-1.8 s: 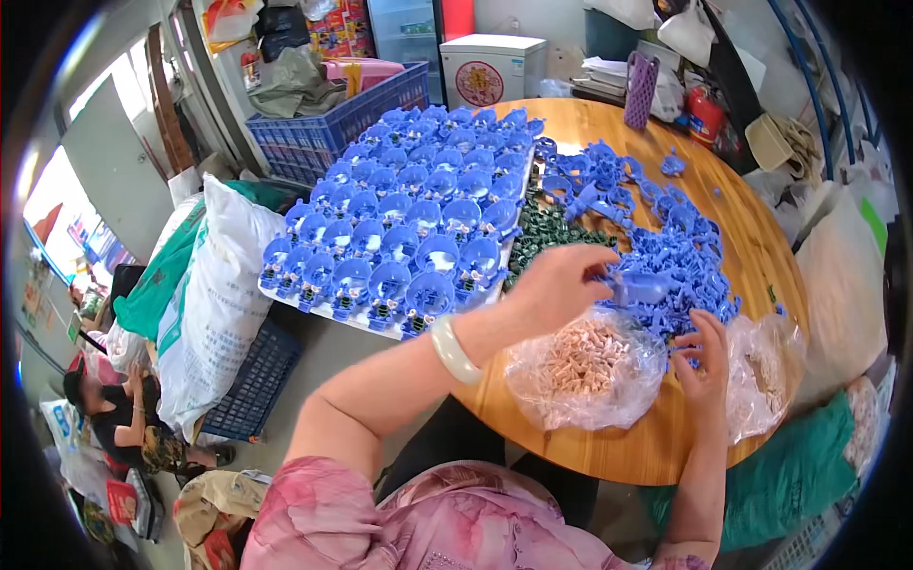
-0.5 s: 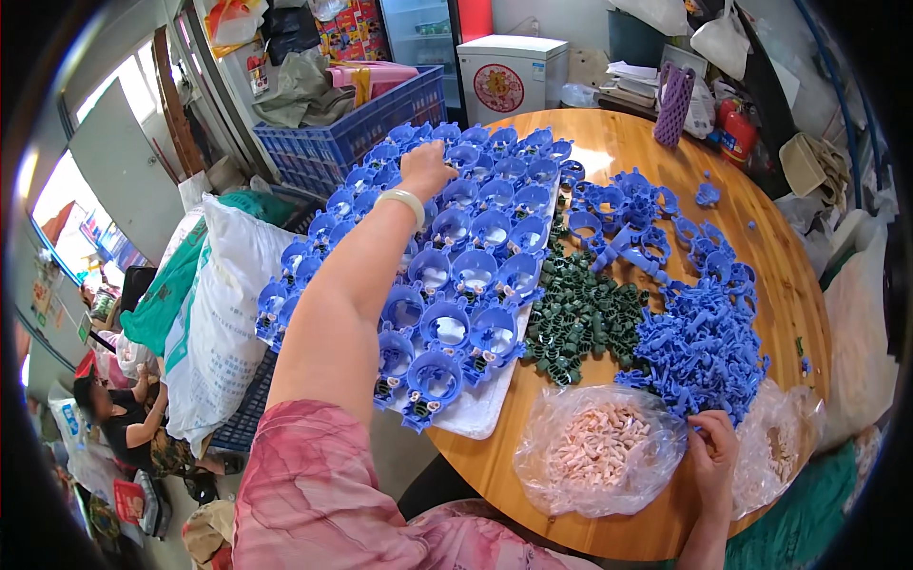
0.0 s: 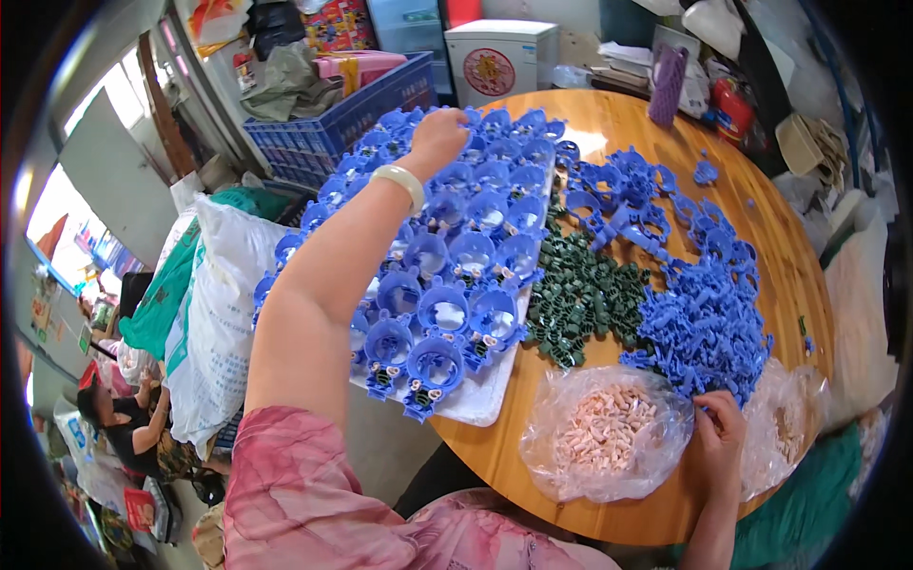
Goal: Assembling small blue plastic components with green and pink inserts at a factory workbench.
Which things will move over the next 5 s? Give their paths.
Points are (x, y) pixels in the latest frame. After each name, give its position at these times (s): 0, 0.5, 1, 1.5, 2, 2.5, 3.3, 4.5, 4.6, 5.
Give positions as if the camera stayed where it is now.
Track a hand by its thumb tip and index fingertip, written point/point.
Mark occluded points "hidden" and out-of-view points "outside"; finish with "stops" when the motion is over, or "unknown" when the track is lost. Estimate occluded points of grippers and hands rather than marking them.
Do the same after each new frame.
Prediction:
blue ring-shaped toy housing: (645, 238) (645, 238) (653, 244) (661, 246) (665, 235) (700, 430) (627, 392) (664, 366) stops
dark green plastic insert: hidden hidden hidden hidden hidden hidden (629, 336) (653, 366) stops
left hand: (464, 131)/(464, 127) (633, 231)/(636, 223) (637, 250)/(641, 238) (643, 257)/(649, 240) (657, 223)/(651, 221) (702, 365)/(681, 388) (603, 294)/(615, 270) (637, 338)/(649, 320) (641, 343)/(650, 316) (639, 344)/(647, 307)
right hand: (701, 412)/(699, 404) (704, 408)/(701, 402) (700, 406)/(698, 402) (699, 407)/(695, 402) (697, 408)/(696, 401) (697, 405)/(704, 377) (638, 334)/(640, 327) (663, 379)/(668, 372) stops

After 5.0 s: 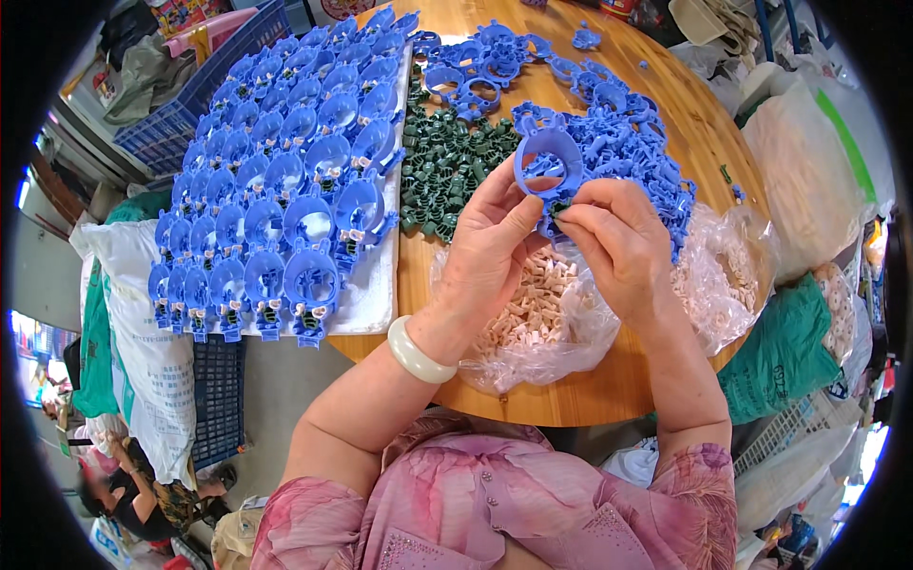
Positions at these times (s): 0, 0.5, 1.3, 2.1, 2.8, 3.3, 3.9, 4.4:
blue ring-shaped toy housing: (549, 174) (546, 171) (549, 171) (551, 176) (546, 178) (576, 201) (555, 175) (551, 175)
dark green plastic insert: (559, 208) (553, 205) (557, 206) (553, 210) (549, 214) (570, 237) (550, 207) (547, 204)
left hand: (533, 192)/(536, 153) (537, 196)/(526, 147) (536, 192)/(533, 150) (525, 186)/(535, 162) (523, 183)/(540, 167) (546, 199)/(574, 193) (528, 181)/(554, 174) (521, 176)/(545, 168)
right hand: (569, 227)/(577, 217) (560, 228)/(569, 214) (565, 230)/(573, 216) (571, 225)/(573, 208) (621, 235)/(624, 224) (622, 203)/(620, 178) (608, 204)/(598, 205) (559, 277)/(558, 265)

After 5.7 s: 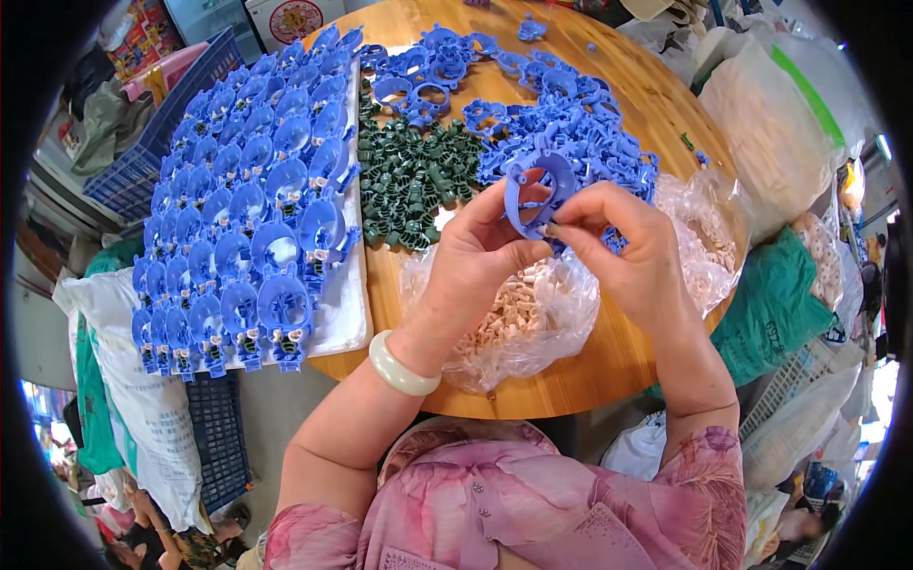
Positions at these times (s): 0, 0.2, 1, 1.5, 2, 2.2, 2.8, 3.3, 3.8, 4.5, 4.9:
blue ring-shaped toy housing: (542, 198) (538, 201) (539, 206) (533, 202) (524, 200) (527, 198) (532, 205) (548, 215) (552, 222) (567, 228) (567, 232)
dark green plastic insert: hidden hidden hidden hidden (544, 238) (543, 235) (547, 243) (571, 246) (573, 255) (576, 270) (556, 265)
small pink plastic insert: (551, 229) (546, 232) (552, 239) (547, 236) (529, 231) (529, 227) (533, 234) (557, 251) (564, 255) (563, 261) (550, 243)
small pink plastic insert: hidden hidden hidden hidden hidden hidden (672, 209) (577, 226) (570, 230) (584, 250) (574, 256)
left hand: (548, 247)/(532, 173) (551, 251)/(537, 178) (555, 263)/(529, 166) (553, 253)/(534, 175) (526, 233)/(523, 187) (530, 226)/(528, 185) (524, 232)/(527, 193) (554, 258)/(539, 191) (564, 270)/(536, 180) (561, 265)/(565, 204) (538, 230)/(558, 219)
right hand: (561, 231)/(565, 220) (560, 241)/(566, 230) (565, 244)/(568, 236) (556, 240)/(562, 233) (711, 222)/(712, 216) (693, 234)/(692, 233) (685, 215)/(680, 210) (589, 233)/(593, 221) (577, 240)/(580, 230) (607, 211)/(605, 197) (597, 206)/(574, 205)

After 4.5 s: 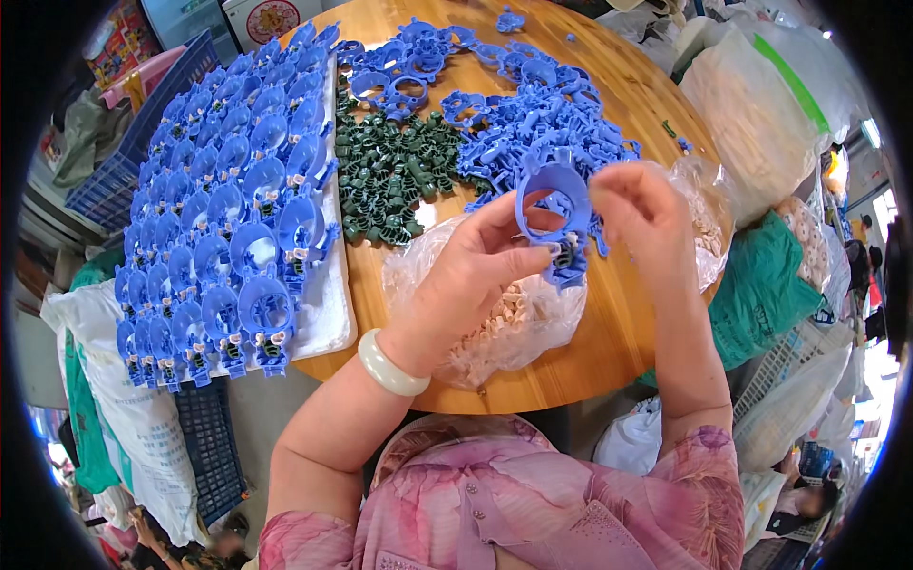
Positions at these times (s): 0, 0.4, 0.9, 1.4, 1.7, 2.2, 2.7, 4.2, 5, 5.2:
blue ring-shaped toy housing: (555, 215) (555, 220) (559, 187) (547, 202) (547, 213) (535, 203) (538, 210) (550, 240) (550, 248) (550, 251)
dark green plastic insert: (565, 258) (544, 254) (536, 243) (528, 232) (524, 226) (506, 217) (510, 220) (525, 240) (526, 246) (527, 248)
small pink plastic insert: (552, 249) (537, 232) hidden hidden hidden hidden hidden hidden hidden hidden
small blue plastic piece: hidden hidden hidden hidden hidden hidden (604, 251) (548, 213) (546, 221) (542, 226)
left hand: (550, 254)/(552, 192) (525, 219)/(545, 208) (548, 268)/(579, 218) (513, 228)/(532, 184) (512, 218)/(515, 180) (494, 211)/(500, 176) (496, 211)/(503, 179) (512, 228)/(524, 207) stops
right hand: (595, 198)/(593, 183) (585, 193)/(561, 192) (585, 178)/(575, 191) (562, 198)/(563, 205) (563, 197)/(561, 202) (589, 178)/(581, 185) (617, 257)/(617, 247) (566, 225)/(557, 201) (565, 227)/(551, 207) (570, 230)/(548, 212)

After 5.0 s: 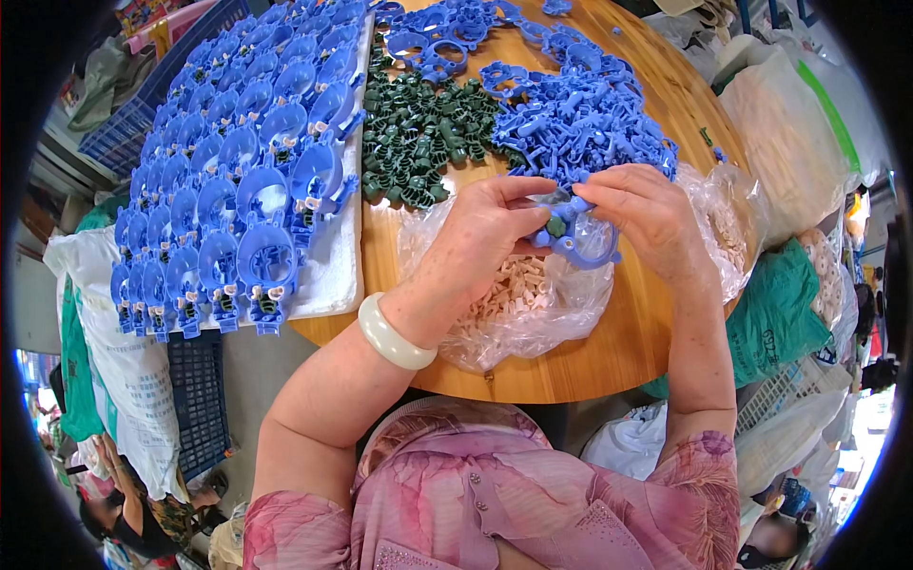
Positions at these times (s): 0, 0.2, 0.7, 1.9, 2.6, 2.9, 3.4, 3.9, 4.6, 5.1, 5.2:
blue ring-shaped toy housing: (579, 232) (579, 236) (575, 230) (562, 187) (573, 198) (572, 199) (576, 202) stops
dark green plastic insert: (555, 227) (555, 229) (552, 223) (536, 191) (544, 201) (543, 201) (546, 203) (547, 206) (556, 212) stops
small blue plastic piece: (579, 202) (575, 208) (576, 206) (563, 172) (569, 179) (567, 178) (569, 183) (573, 185) hidden hidden hidden
small blue plastic piece: hidden hidden hidden hidden (639, 260) (649, 273) (641, 285) (591, 231) (574, 228) stops
left hand: (545, 209)/(556, 192) (545, 210)/(557, 193) (547, 205)/(550, 184) (525, 180)/(528, 150) (535, 188)/(538, 163) (532, 187)/(537, 163) (535, 189)/(541, 165) (537, 192)/(542, 172) (547, 198)/(546, 175) stops
right hand: (599, 212)/(587, 188) (603, 216)/(583, 193) (592, 215)/(584, 188) (639, 191)/(634, 183) (644, 260)/(641, 245) (649, 276)/(653, 271) (643, 295)/(652, 291) (598, 245)/(604, 225) (584, 242)/(586, 221) stops

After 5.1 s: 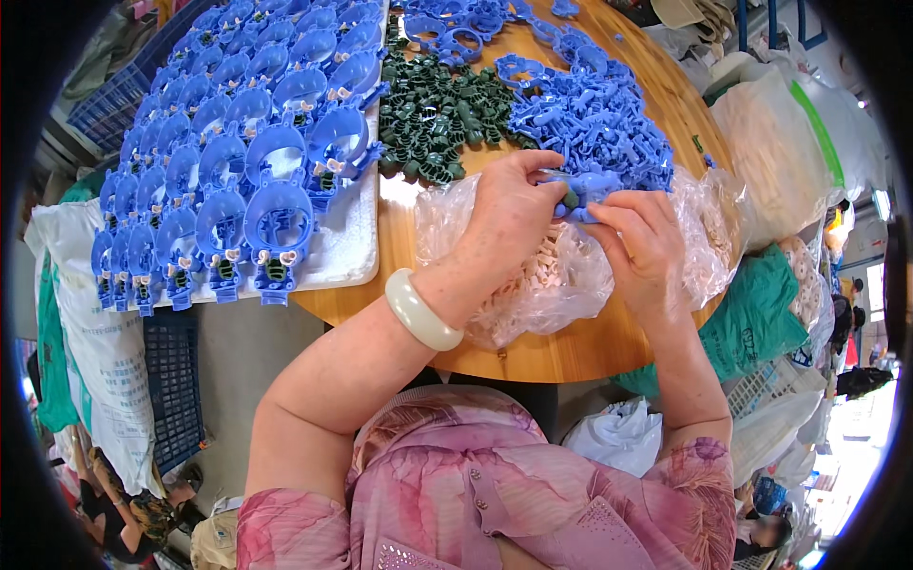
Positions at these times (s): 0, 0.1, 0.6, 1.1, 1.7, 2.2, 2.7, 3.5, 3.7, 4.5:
blue ring-shaped toy housing: (591, 191) (591, 191) (592, 193) (608, 196) (597, 153) outside outside outside outside hidden
left hand: (562, 184)/(563, 166) (562, 184)/(563, 165) (565, 185)/(563, 158) (572, 185)/(592, 157) (548, 172)/(567, 122) outside (302, 4)/outside (301, 11)/(294, 11) (304, 13)/(296, 12) (518, 88)/(508, 79)
right hand: (597, 229)/(598, 209) (598, 229)/(599, 209) (615, 223)/(621, 205) (632, 209)/(634, 185) (648, 217)/(655, 194) (631, 221)/(630, 205) (621, 222)/(620, 210) (617, 224)/(616, 212) (620, 226)/(619, 216) (628, 209)/(626, 199)

